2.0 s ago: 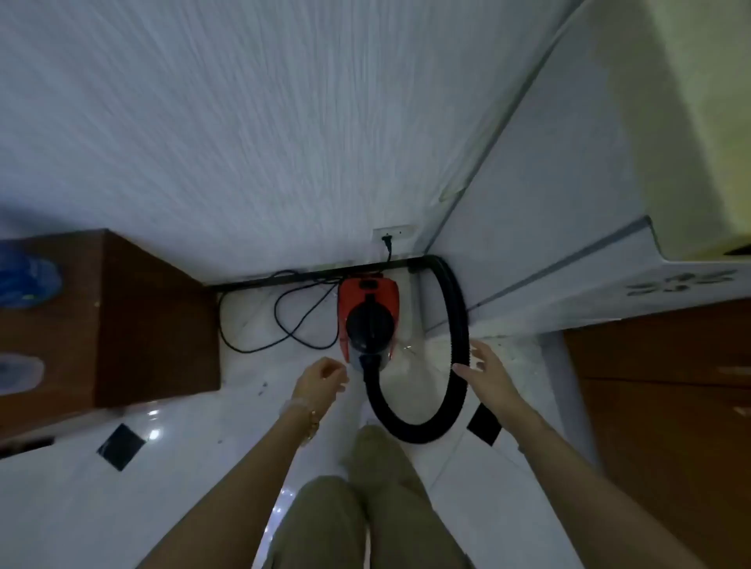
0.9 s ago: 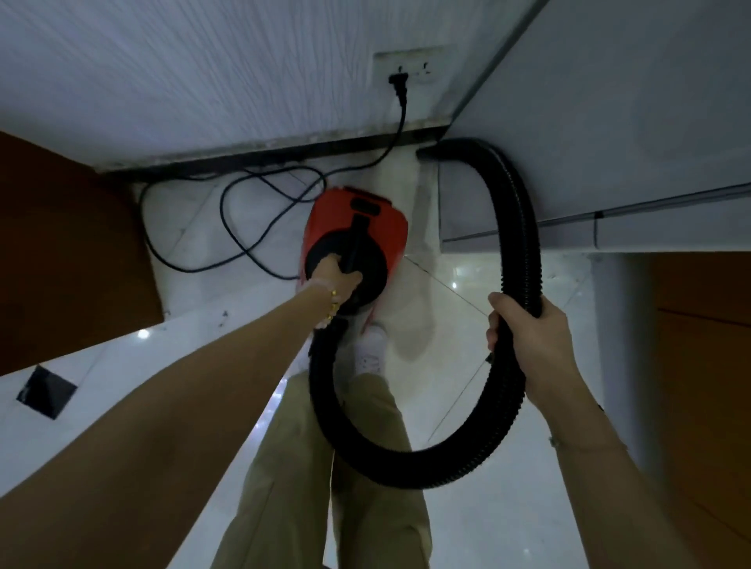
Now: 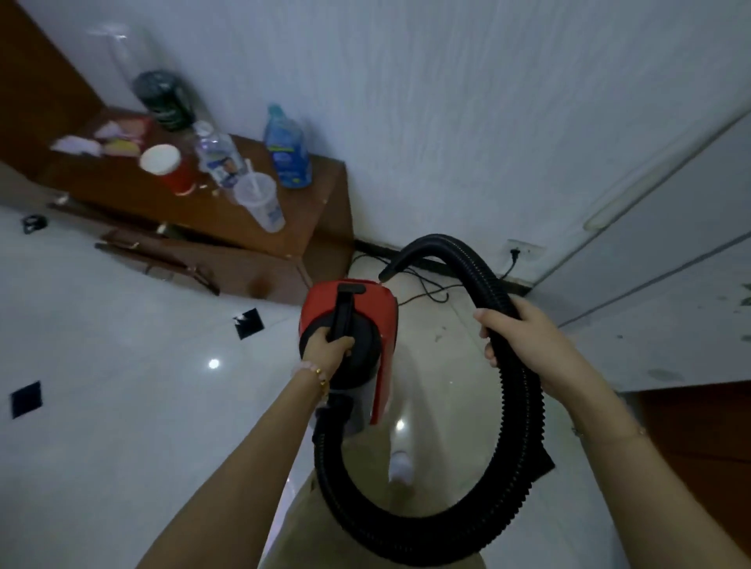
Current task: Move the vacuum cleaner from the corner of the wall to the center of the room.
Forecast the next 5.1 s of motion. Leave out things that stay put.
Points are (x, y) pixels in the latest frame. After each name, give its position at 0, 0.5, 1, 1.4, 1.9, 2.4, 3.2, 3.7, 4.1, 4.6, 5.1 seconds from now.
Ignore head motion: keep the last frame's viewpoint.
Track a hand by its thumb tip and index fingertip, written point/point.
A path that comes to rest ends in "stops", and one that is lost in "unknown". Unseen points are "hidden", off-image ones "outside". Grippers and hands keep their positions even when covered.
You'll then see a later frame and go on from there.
red canister vacuum cleaner: (350, 340) (136, 482) outside outside outside outside outside outside outside outside outside
black ribbed vacuum hose: (521, 411) (244, 497) outside outside outside outside outside outside outside outside outside
left hand: (349, 341)/(348, 338) (113, 477)/(102, 493) outside outside outside outside outside outside outside outside outside
right hand: (470, 309)/(474, 309) (131, 409)/(151, 402) outside outside outside outside outside outside outside outside outside

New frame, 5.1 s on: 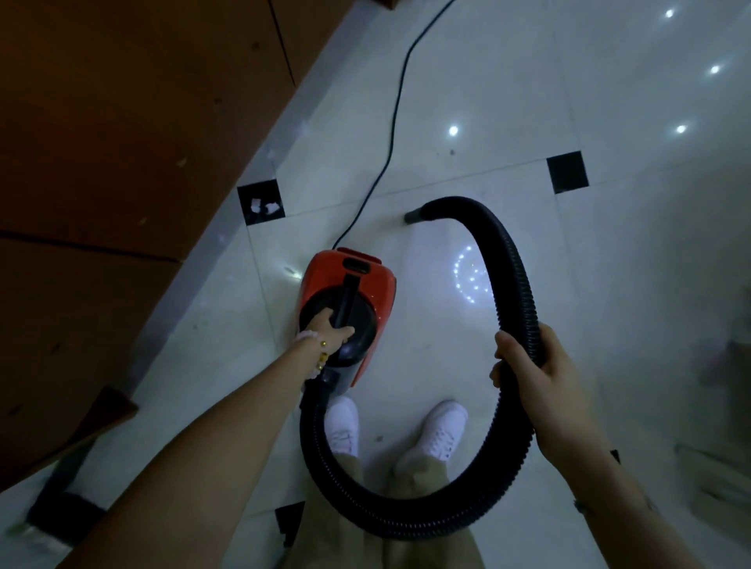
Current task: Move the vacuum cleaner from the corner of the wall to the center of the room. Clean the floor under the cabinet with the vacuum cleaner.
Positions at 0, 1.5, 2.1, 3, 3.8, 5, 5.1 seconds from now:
black ribbed vacuum hose: (519, 393) (444, 385) (435, 380) (367, 427) (277, 506) (242, 484) (240, 481)
left hand: (353, 331)/(333, 320) (368, 305)/(350, 275) (372, 320)/(349, 283) (356, 352)/(350, 353) (210, 458)/(205, 463) (184, 447)/(179, 442) (183, 446)/(176, 441)
right hand: (498, 331)/(498, 331) (427, 331)/(428, 334) (416, 343)/(418, 347) (339, 443)/(343, 426) (282, 535)/(273, 505) (226, 518)/(231, 495) (225, 515)/(230, 494)

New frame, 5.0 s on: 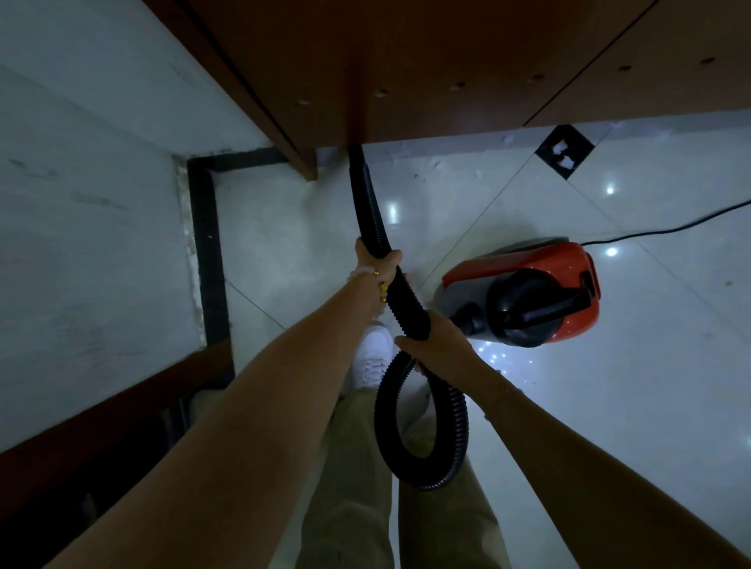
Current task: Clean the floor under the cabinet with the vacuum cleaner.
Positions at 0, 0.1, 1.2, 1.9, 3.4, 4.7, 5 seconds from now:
black ribbed vacuum hose: (417, 328) (417, 325) (401, 312) (438, 364) (455, 349) (482, 362) (492, 365)
left hand: (403, 255)/(384, 245) (401, 253)/(382, 241) (386, 243)/(370, 232) (447, 289)/(427, 274) (463, 275)/(449, 253) (506, 278)/(485, 263) (524, 286)/(506, 271)
right hand: (398, 339)/(408, 327) (398, 336)/(409, 326) (374, 306)/(388, 315) (418, 358)/(426, 353) (439, 338)/(444, 336) (472, 342)/(475, 350) (484, 348)/(487, 357)

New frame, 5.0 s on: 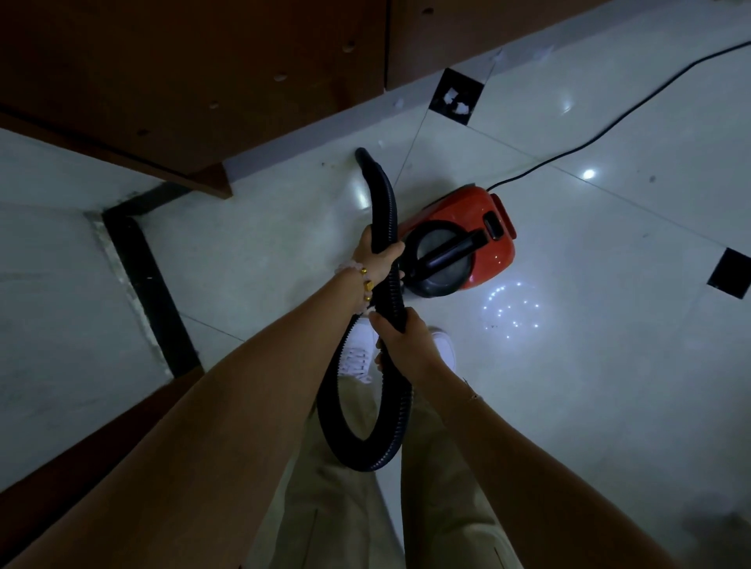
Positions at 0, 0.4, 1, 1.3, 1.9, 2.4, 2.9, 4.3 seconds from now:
black ribbed vacuum hose: (392, 323) (407, 318) (416, 306) (419, 298) (439, 310) (463, 307) (476, 301) (476, 287)
left hand: (404, 243)/(393, 232) (425, 238)/(412, 222) (449, 211)/(424, 197) (457, 202)/(431, 187) (479, 213)/(455, 192) (506, 210)/(488, 185) (516, 202)/(497, 181) (501, 180)/(477, 154)
right hand: (370, 310)/(382, 317) (390, 300)/(395, 309) (404, 263)/(408, 273) (409, 252)/(411, 263) (434, 264)/(434, 271) (465, 258)/(461, 268) (476, 253)/(468, 264) (469, 237)/(469, 247)

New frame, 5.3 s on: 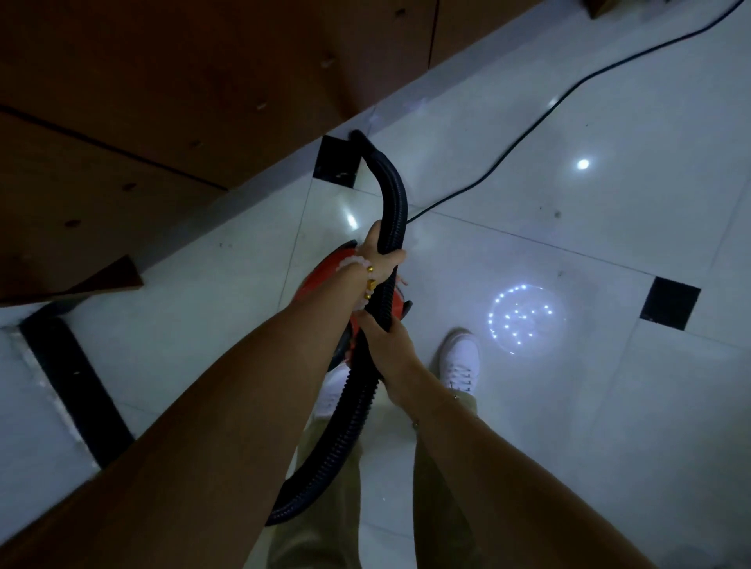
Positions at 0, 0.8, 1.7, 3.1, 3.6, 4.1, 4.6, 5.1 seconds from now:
black ribbed vacuum hose: (367, 352) (390, 340) (377, 341) (414, 309) (430, 320) (474, 341) (505, 319) (560, 279)
left hand: (401, 254)/(393, 231) (421, 234)/(407, 202) (390, 237)/(372, 215) (438, 195)/(415, 172) (463, 226)/(440, 194) (516, 260)/(500, 219) (553, 218)/(516, 176) (609, 176)/(567, 142)
right hand: (351, 312)/(352, 325) (374, 298)/(376, 309) (359, 304)/(363, 313) (398, 255)/(404, 262) (419, 270)/(423, 284) (470, 302)/(467, 316) (509, 259)/(507, 271) (570, 216)/(561, 229)

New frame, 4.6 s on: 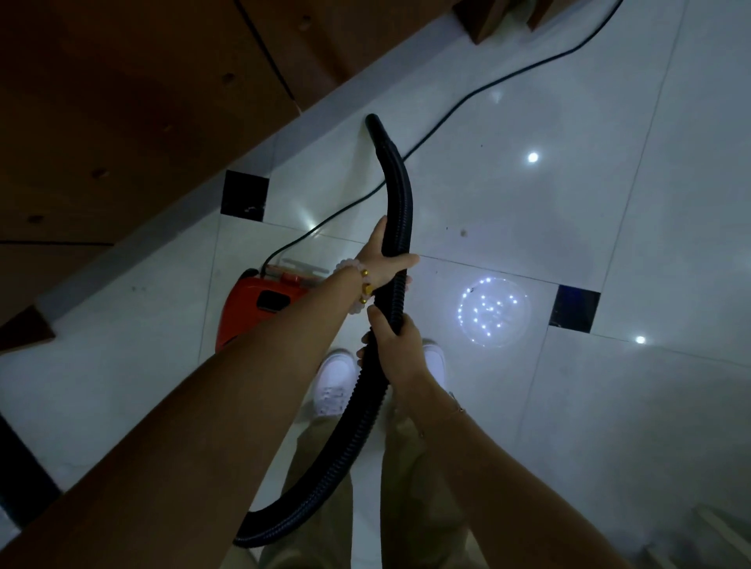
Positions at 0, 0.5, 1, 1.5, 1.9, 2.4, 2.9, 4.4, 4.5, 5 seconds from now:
black ribbed vacuum hose: (375, 364) (425, 319) (444, 275) (438, 269) (419, 252) (380, 253) (356, 277) (363, 394) (365, 397) (365, 410)
left hand: (416, 260)/(388, 217) (464, 216)/(433, 181) (490, 182)/(470, 146) (475, 178)/(461, 142) (447, 168)/(425, 135) (379, 153)/(359, 146) (331, 177)/(312, 172) (325, 292)/(315, 286) (330, 294)/(316, 288) (328, 299)/(318, 290)
right hand: (369, 307)/(371, 317) (423, 261)/(421, 271) (447, 217)/(446, 233) (438, 212)/(435, 229) (413, 201)/(411, 216) (358, 192)/(361, 205) (315, 220)/(324, 233) (310, 362)/(319, 375) (314, 365)/(328, 371) (316, 377)/(326, 376)

